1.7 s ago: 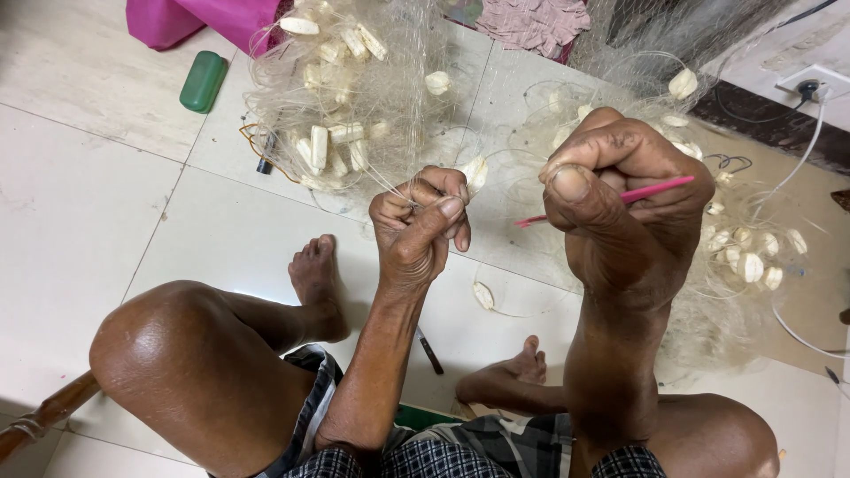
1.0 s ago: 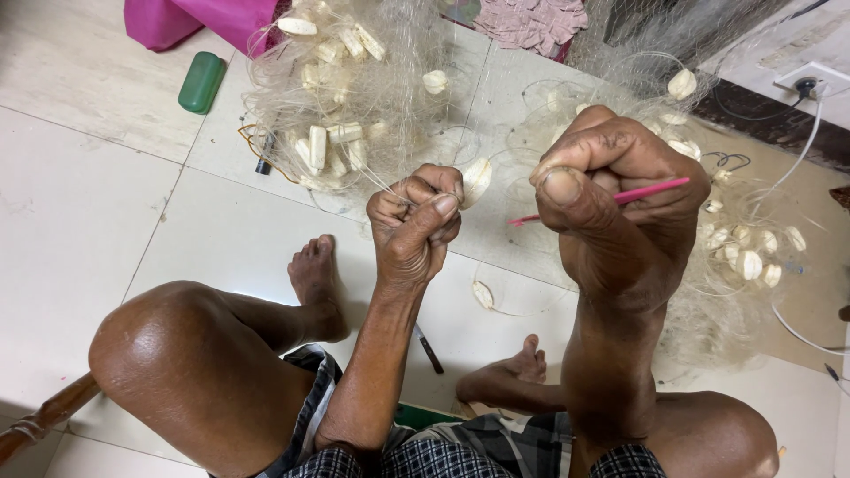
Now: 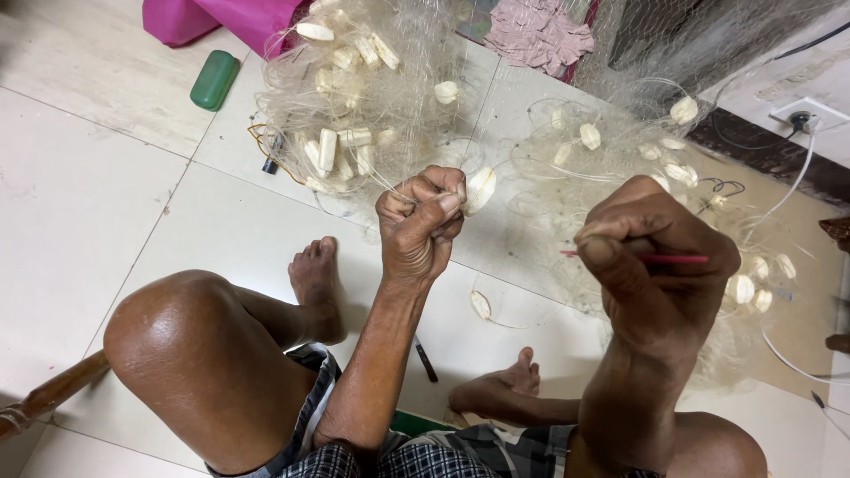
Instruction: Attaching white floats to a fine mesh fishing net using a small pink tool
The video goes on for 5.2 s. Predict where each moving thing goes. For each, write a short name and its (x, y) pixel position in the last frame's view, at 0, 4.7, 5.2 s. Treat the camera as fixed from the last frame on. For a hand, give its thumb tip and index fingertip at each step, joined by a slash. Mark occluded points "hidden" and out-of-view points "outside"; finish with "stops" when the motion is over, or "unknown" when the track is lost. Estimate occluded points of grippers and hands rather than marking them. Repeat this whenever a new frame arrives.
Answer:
pink netting needle: (643, 258) (696, 345) (581, 365)
white oval float: (479, 189) (462, 163) (458, 159)
left hand: (448, 201)/(437, 216) (463, 192)/(453, 196) (470, 212)/(463, 210)
right hand: (593, 250)/(601, 235) (755, 405)/(762, 403) unknown

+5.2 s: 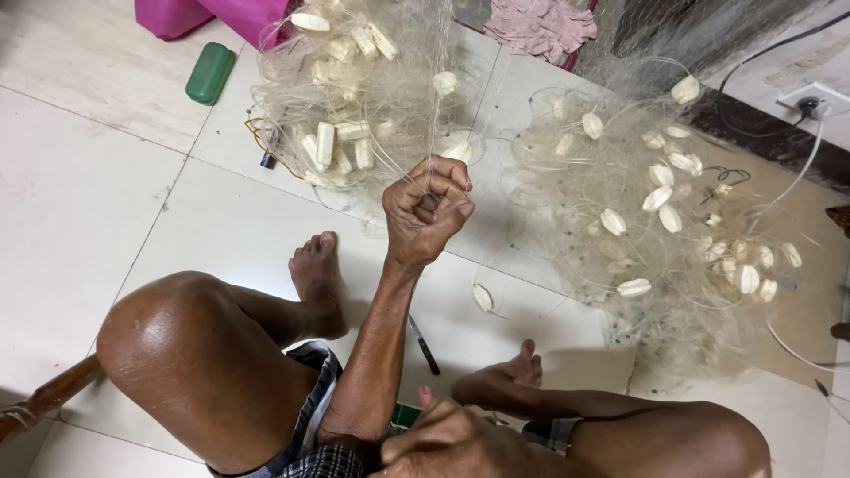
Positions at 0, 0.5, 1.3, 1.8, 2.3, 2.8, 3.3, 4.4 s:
pink netting needle: (582, 365) (441, 390) (583, 265) (510, 205) (543, 212) (518, 203) (472, 200) (575, 250)
white oval float: (457, 153) (468, 160) (474, 172) (473, 169) (477, 171) (484, 172) (486, 167) (478, 165)
fine mesh fishing net: (425, 117) (431, 123) (408, 124) (411, 120) (418, 119) (422, 118) (430, 118) (419, 121)
left hand: (470, 208)/(462, 206) (454, 187)/(470, 200) (406, 173)/(439, 209) (419, 180)/(451, 220) (429, 185)/(460, 223) (445, 195)/(486, 211) (459, 190)/(487, 199) (459, 212)/(455, 212)

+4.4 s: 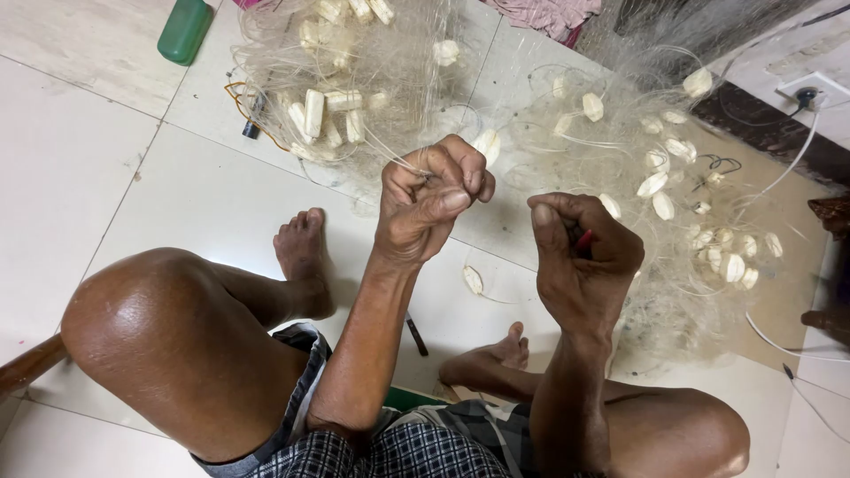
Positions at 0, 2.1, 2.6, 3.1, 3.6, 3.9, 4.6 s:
pink netting needle: (583, 240) hidden hidden hidden hidden (559, 228) (552, 221)
white oval float: (486, 147) (463, 140) (454, 134) (465, 141) (500, 166) (497, 168) (512, 170)
fine mesh fishing net: (425, 96) (429, 92) (415, 82) (427, 92) (444, 101) (450, 107) (460, 101)
left hand: (465, 197)/(459, 197) (472, 177)/(450, 198) (454, 162)/(428, 195) (437, 158)/(457, 190) (435, 163)/(469, 213) (438, 171)/(474, 218) (460, 179)/(500, 223)

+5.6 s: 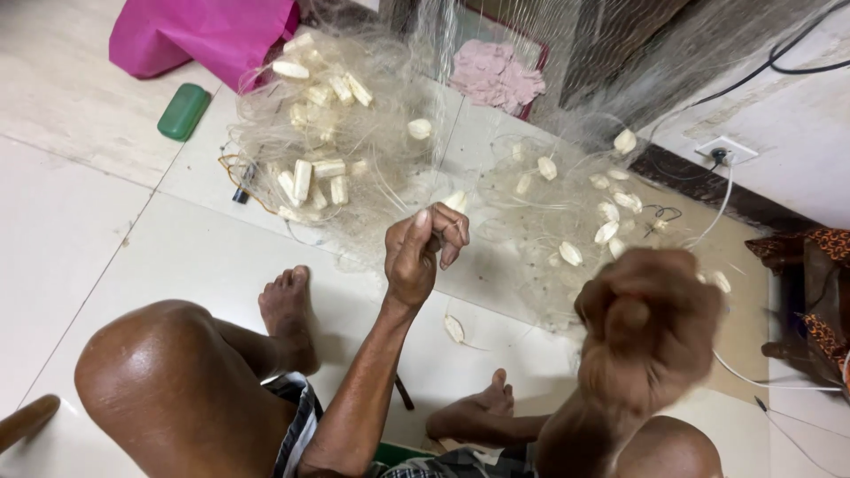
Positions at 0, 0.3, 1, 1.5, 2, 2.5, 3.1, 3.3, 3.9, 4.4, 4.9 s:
pink netting needle: (542, 293) (554, 307) (634, 259) (698, 217) (681, 216) (657, 221) (508, 285) (526, 291) (556, 305) (554, 301) (549, 296)
white oval float: (454, 203) (447, 197) (438, 197) (440, 200) (449, 205) (447, 202) (605, 241) (623, 252) (657, 276) (654, 278) (629, 273)
fine mesh fishing net: (425, 159) (408, 160) (401, 158) (402, 158) (406, 156) (406, 156) (426, 165) (436, 167) (456, 157) (458, 139) (457, 138)
left hand: (423, 215)/(455, 249) (418, 216)/(444, 245) (437, 235)/(435, 238) (434, 240)/(435, 243) (444, 244)/(436, 251) (439, 236)/(433, 246) (464, 226)/(482, 236) (479, 228)/(491, 237) (477, 181)/(497, 156) (488, 182)/(494, 184) (477, 182)/(478, 187)
right hand: (623, 306)/(626, 294) (503, 309)/(506, 282) (609, 234)/(609, 236) (635, 196)/(641, 205) (621, 173)/(636, 187) (611, 182)/(611, 212) (565, 238)/(541, 242) (585, 247)/(561, 258) (611, 271)/(593, 275) (611, 268)/(599, 269) (596, 280)/(583, 264)

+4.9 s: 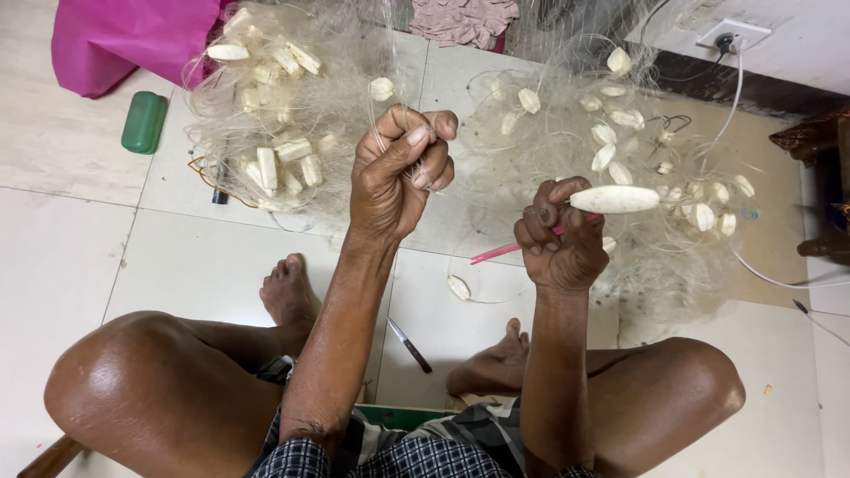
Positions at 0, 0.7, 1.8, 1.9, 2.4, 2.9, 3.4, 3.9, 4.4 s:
pink netting needle: (531, 240) (531, 235) (531, 236) (530, 235) (529, 240) (523, 244) (519, 242) (517, 241) (464, 261)
white oval float: (615, 199) (613, 197) (618, 201) (615, 203) (613, 208) (594, 210) (589, 202) (573, 192) (417, 100)
fine mesh fishing net: (392, 86) (390, 88) (393, 90) (392, 89) (388, 98) (393, 101) (383, 92) (370, 88) (364, 93)
left hand: (418, 131)/(421, 137) (427, 154)/(413, 128) (436, 186)/(416, 128) (435, 188)/(417, 130) (428, 182)/(420, 133) (442, 178)/(447, 144) (397, 136)/(421, 136) (366, 126)/(396, 126) (388, 143)/(388, 123)
right hand: (579, 213)/(564, 199) (581, 209)/(564, 190) (595, 213)/(579, 192) (594, 213)/(578, 192) (597, 220)/(578, 197) (580, 221)/(563, 197) (575, 205)/(559, 192) (562, 195)/(541, 176) (504, 202)/(476, 209)

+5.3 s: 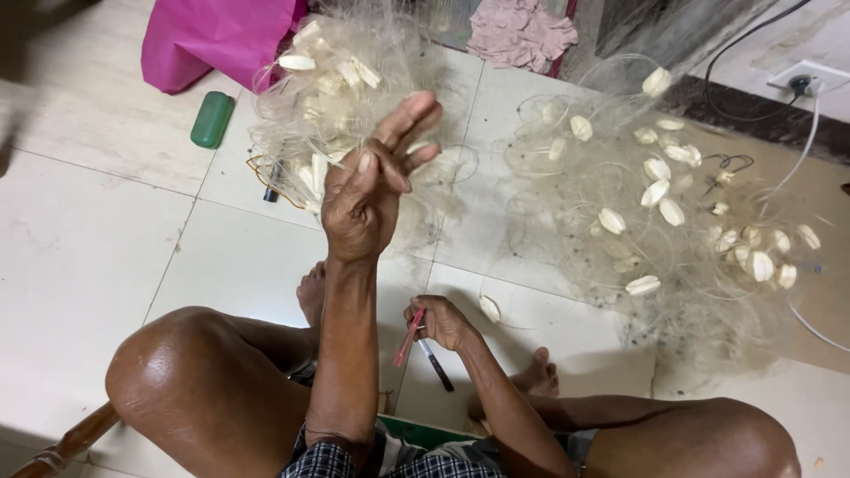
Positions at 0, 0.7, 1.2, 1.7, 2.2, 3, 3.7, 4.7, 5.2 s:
pink netting needle: (409, 336) (377, 295) (328, 231) (365, 261) (420, 306) (401, 318) hidden hidden hidden
white oval float: (422, 150) (378, 152) (360, 162) (465, 169) (519, 173) (471, 127) (439, 145) (456, 149) (447, 149)
black-handled knife: (434, 362) (434, 357) (431, 339) (475, 284) (425, 347) (484, 386) (472, 252) hidden hidden
fine mesh fishing net: (392, 93) (343, 103) (309, 76) (385, 114) (399, 133) (400, 130) (433, 132) (434, 140) (432, 141)
left hand: (373, 157)/(403, 194) (313, 175)/(363, 193) (286, 136)/(319, 96) (381, 191)/(441, 149) (404, 214)/(490, 165) (484, 228)/(460, 167) (516, 259)/(469, 157) (480, 227)/(467, 170) (478, 226)/(464, 172)
right hand: (412, 300)/(415, 309) (414, 303)/(412, 317) (438, 308)/(441, 307) (483, 262)/(502, 239) (449, 270)/(466, 227) (500, 340)/(493, 321) (505, 220)/(504, 221) (506, 216)/(466, 204) (504, 212)/(499, 255)

